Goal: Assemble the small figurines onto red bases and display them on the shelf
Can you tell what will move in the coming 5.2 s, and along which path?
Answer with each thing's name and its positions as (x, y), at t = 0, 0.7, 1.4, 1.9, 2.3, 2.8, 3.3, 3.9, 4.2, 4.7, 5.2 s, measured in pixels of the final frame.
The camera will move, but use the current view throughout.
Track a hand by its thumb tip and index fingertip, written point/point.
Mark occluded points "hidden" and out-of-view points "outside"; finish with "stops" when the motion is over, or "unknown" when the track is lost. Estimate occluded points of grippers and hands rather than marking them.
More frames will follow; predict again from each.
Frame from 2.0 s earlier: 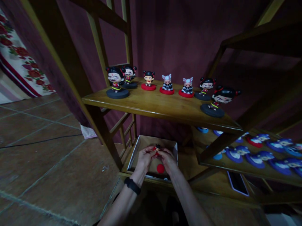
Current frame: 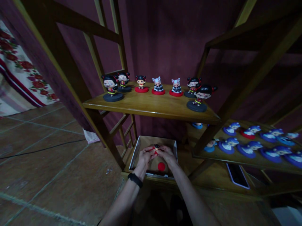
round red base: (155, 153) (155, 151) (157, 152) (156, 150) (157, 150) (157, 152) (159, 154) (157, 152) (157, 150) (158, 144) (158, 142)
left hand: (156, 150)/(154, 149) (159, 150)/(155, 149) (157, 150)/(155, 148) (159, 149)/(155, 148) (158, 150)/(155, 147) (157, 150)/(154, 148) (157, 152)/(156, 150) (155, 151)/(154, 148) (158, 151)/(157, 147) (158, 148)/(158, 142) (159, 147)/(158, 143)
right hand: (157, 150)/(158, 150) (158, 150)/(158, 150) (158, 150)/(158, 149) (158, 149)/(159, 149) (158, 149)/(159, 150) (160, 149)/(160, 147) (161, 151)/(162, 150) (160, 150)/(160, 148) (159, 150)/(160, 149) (161, 148)/(162, 145) (162, 148)/(161, 144)

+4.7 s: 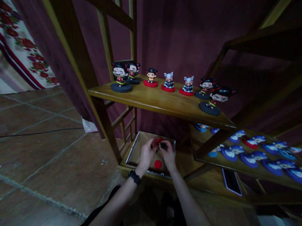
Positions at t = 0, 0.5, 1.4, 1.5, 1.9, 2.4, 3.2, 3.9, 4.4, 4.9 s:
small black-haired figurine: (162, 145) (161, 144) (159, 143) (159, 144) (156, 149) (161, 173) (168, 200) (172, 200) (177, 201) (170, 204)
round red base: (158, 142) (159, 140) (157, 146) (157, 147) (155, 155) (159, 182) (165, 213) (171, 209) (176, 215) (168, 218)
left hand: (158, 146)/(159, 140) (160, 146)/(158, 141) (160, 147)/(159, 143) (160, 147)/(159, 144) (159, 152)/(158, 151) (163, 177)/(160, 175) (169, 204)/(165, 201) (175, 205)/(171, 208) (178, 209)/(177, 209) (177, 210)/(172, 211)
right hand: (160, 147)/(161, 144) (162, 147)/(162, 143) (160, 147)/(161, 146) (160, 147)/(161, 147) (157, 152)/(158, 152) (160, 180)/(158, 177) (171, 216)/(165, 206) (177, 213)/(171, 206) (183, 216)/(175, 204) (173, 219)/(168, 206)

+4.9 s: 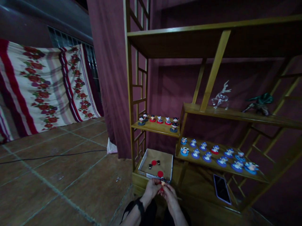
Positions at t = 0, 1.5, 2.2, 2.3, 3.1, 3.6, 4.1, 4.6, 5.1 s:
small black-haired figurine: (163, 182) (162, 164) (162, 159) (162, 155) (162, 155) (160, 150) (161, 144) (162, 147) (161, 149)
round red base: (161, 189) (162, 159) (163, 155) (162, 158) (160, 161) (160, 153) (161, 149) (159, 150) (160, 156)
left hand: (166, 184)/(164, 188) (161, 164)/(162, 157) (161, 161)/(162, 153) (161, 160)/(161, 153) (162, 159)/(161, 157) (161, 157)/(160, 151) (163, 151)/(161, 144) (162, 156)/(161, 147) (162, 153)/(161, 150)
right hand: (163, 187)/(162, 185) (163, 166)/(165, 156) (164, 163)/(166, 154) (163, 161)/(165, 156) (161, 159)/(164, 159) (162, 155)/(163, 152) (163, 151)/(164, 147) (162, 152)/(164, 150) (161, 153)/(164, 152)

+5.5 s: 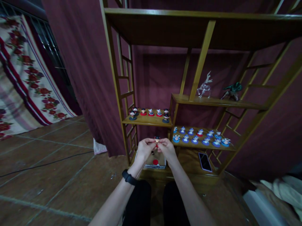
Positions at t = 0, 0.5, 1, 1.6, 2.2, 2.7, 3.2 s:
small black-haired figurine: (157, 140) (157, 139) (155, 127) (152, 125) (152, 125) (153, 116) (156, 117)
round red base: (157, 146) (156, 144) (155, 133) (155, 130) (155, 130) (153, 119) (155, 120)
left hand: (158, 143)/(157, 142) (158, 142)/(156, 141) (157, 131)/(154, 129) (154, 133)/(154, 127) (154, 132)/(154, 126) (158, 119)/(154, 116) (160, 121)/(155, 116)
right hand: (157, 144)/(160, 143) (157, 142)/(159, 141) (157, 132)/(159, 130) (158, 132)/(159, 127) (159, 135)/(160, 128) (164, 152)/(163, 148) (169, 171)/(169, 169)

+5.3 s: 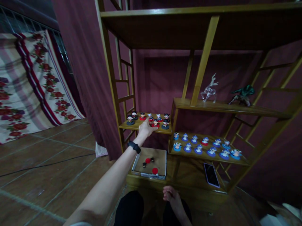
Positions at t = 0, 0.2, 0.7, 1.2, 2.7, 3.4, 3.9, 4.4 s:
round red base: (155, 171) (155, 171) (155, 171) (155, 171) (145, 153) (152, 155) (155, 156) (154, 155)
small black-haired figurine: (152, 160) (152, 160) (152, 160) (152, 160) hidden (155, 153) stops
right hand: (167, 192)/(164, 191) (166, 190)/(164, 189) (164, 188)/(163, 187) (164, 179)/(162, 178) unknown

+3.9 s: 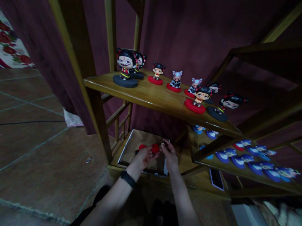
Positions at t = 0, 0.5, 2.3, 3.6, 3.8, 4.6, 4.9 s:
round red base: (155, 148) (154, 147) (149, 145) (153, 182) (152, 181) hidden hidden
small black-haired figurine: (163, 146) (159, 145) hidden (156, 170) (156, 171) (157, 160) (157, 160)
left hand: (153, 147)/(156, 147) (153, 147)/(155, 146) (151, 146)/(149, 146) (156, 174)/(152, 171) (156, 175)/(154, 174) (145, 166)/(151, 159) (146, 166)/(152, 159)

